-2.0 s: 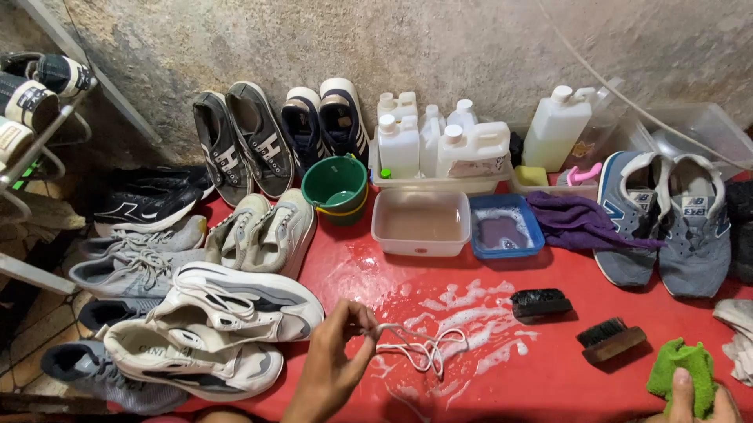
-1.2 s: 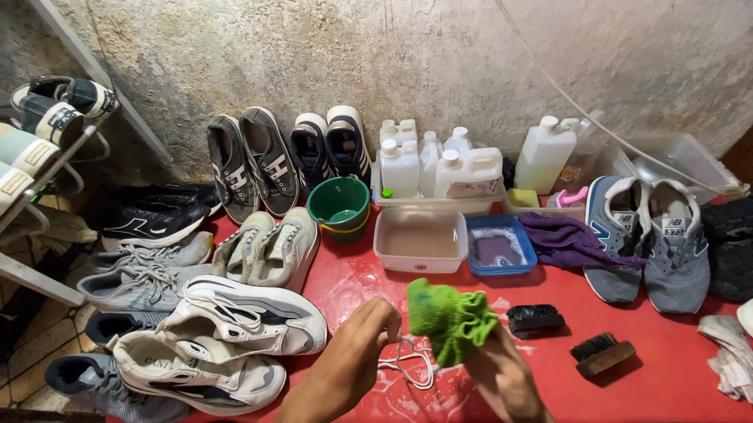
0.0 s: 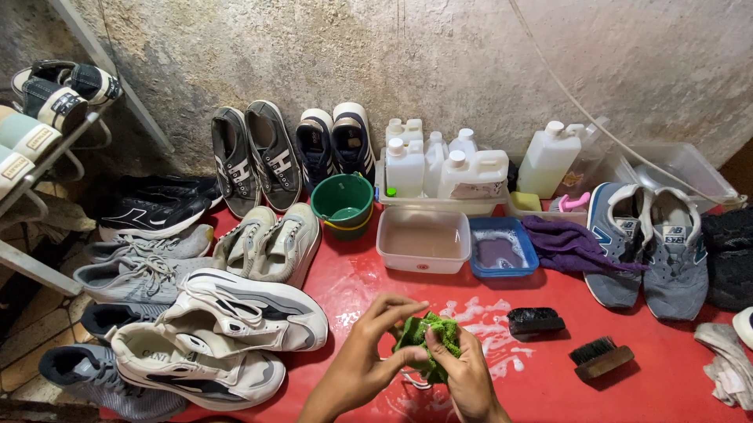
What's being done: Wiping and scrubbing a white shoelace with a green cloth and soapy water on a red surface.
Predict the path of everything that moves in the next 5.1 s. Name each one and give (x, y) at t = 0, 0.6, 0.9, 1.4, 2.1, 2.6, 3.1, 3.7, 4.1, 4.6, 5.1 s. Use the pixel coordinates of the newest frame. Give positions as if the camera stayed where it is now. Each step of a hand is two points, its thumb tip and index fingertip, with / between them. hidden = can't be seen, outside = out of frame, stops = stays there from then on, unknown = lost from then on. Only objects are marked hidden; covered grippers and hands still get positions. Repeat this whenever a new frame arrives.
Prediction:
green cloth: (428, 341) (429, 349) (428, 351) (426, 354) (425, 364) (426, 368) (420, 372) (452, 336) (431, 347) (428, 359) (424, 364)
white shoelace: (415, 378) (398, 361) (397, 360) (397, 360) (420, 367) (411, 349) (409, 377) (401, 367) (417, 353) (410, 342) (408, 345)
left hand: (430, 353)/(430, 307) (437, 367)/(425, 314) (424, 350)/(425, 342) (418, 345)/(413, 330) (404, 345)/(403, 346) (412, 349)/(421, 334) (406, 339)/(407, 341) (397, 339)/(397, 341) (420, 337)/(427, 336) (414, 333)/(414, 332) (401, 325)/(402, 328)
right hand: (425, 328)/(407, 326) (426, 331)/(416, 342) (422, 340)/(412, 347) (427, 333)/(416, 343) (422, 343)/(410, 346) (421, 351)/(409, 355) (439, 371)/(419, 338) (482, 342)/(474, 335) (424, 357)/(420, 343) (418, 354)/(412, 345) (415, 356)/(410, 362)

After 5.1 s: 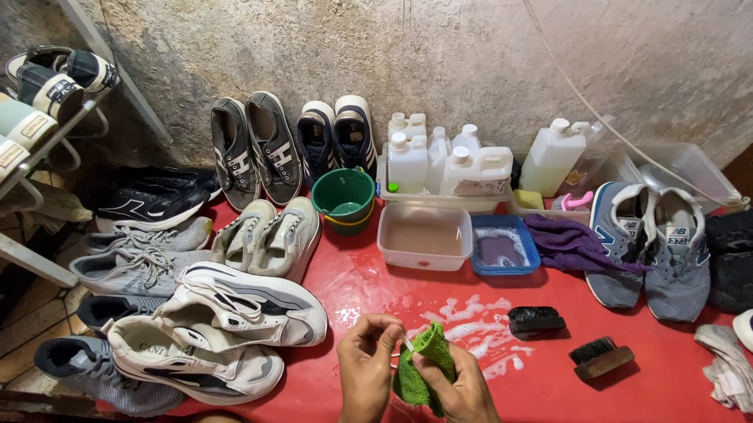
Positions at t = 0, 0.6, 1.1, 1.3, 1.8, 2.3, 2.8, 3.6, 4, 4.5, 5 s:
green cloth: (425, 364) (433, 364) (429, 365) (431, 370) (429, 363) (421, 373) (432, 366) (439, 368) (443, 353) (439, 347) (435, 363)
white shoelace: (408, 345) (415, 338) (405, 335) (404, 333) (404, 334) (392, 333) (407, 331) (411, 330) (426, 325) (395, 308) (385, 316)
left hand: (402, 325)/(403, 329) (422, 343)/(420, 340) (381, 303)/(383, 303) (380, 297)/(383, 295) (415, 341)/(426, 325) (361, 284)/(373, 279) (419, 342)/(410, 319) (396, 324)/(392, 301) (392, 316)/(425, 298) (431, 302)/(395, 315) (354, 241)/(344, 272)
right hand: (416, 356)/(411, 362) (424, 356)/(417, 353) (421, 356)/(427, 377) (420, 358)/(436, 382) (418, 355)/(418, 367) (412, 357)/(423, 379) (423, 352)/(414, 358) (436, 354)/(443, 378) (437, 331)/(439, 351) (429, 326)/(419, 335) (423, 346)/(449, 376)

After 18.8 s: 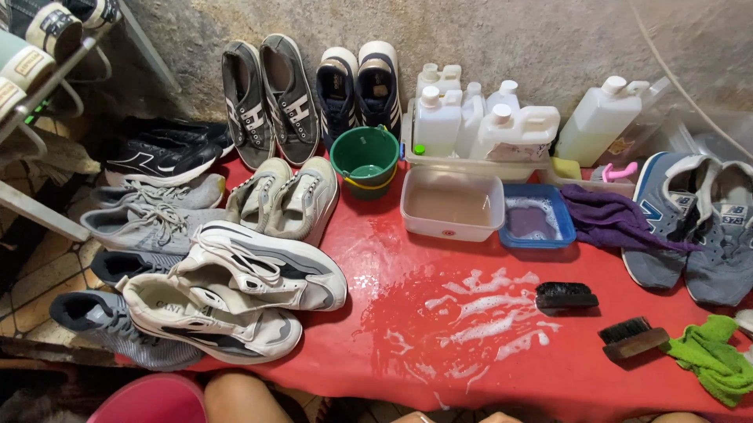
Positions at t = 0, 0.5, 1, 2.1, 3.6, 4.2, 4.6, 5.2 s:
white shoelace: hidden hidden (364, 386) (463, 348) (169, 303) (167, 312) stops
white shoelace: (247, 262) (247, 262) (247, 262) (247, 262) (247, 262) (247, 262) (265, 265) (427, 288)

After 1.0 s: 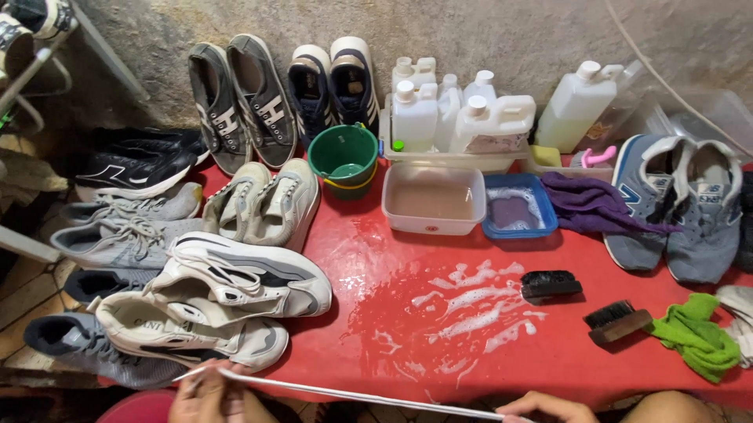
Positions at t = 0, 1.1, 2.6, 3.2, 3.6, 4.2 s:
white shoelace: (353, 396) (441, 362) (143, 328) (140, 338) stops
white shoelace: (228, 275) (228, 275) (228, 275) (228, 275) (242, 282) (408, 295)
left hand: (216, 370)/(214, 366) (464, 345)/(452, 336) (124, 303)/(126, 295) (122, 318)/(97, 298) (183, 325)/(177, 276) (380, 269)/(434, 284)
right hand: outside/(499, 413) (458, 329)/(461, 306) (215, 350)/(197, 335) (255, 304)/(248, 284) (257, 305)/(262, 295) (382, 259)/(379, 259)

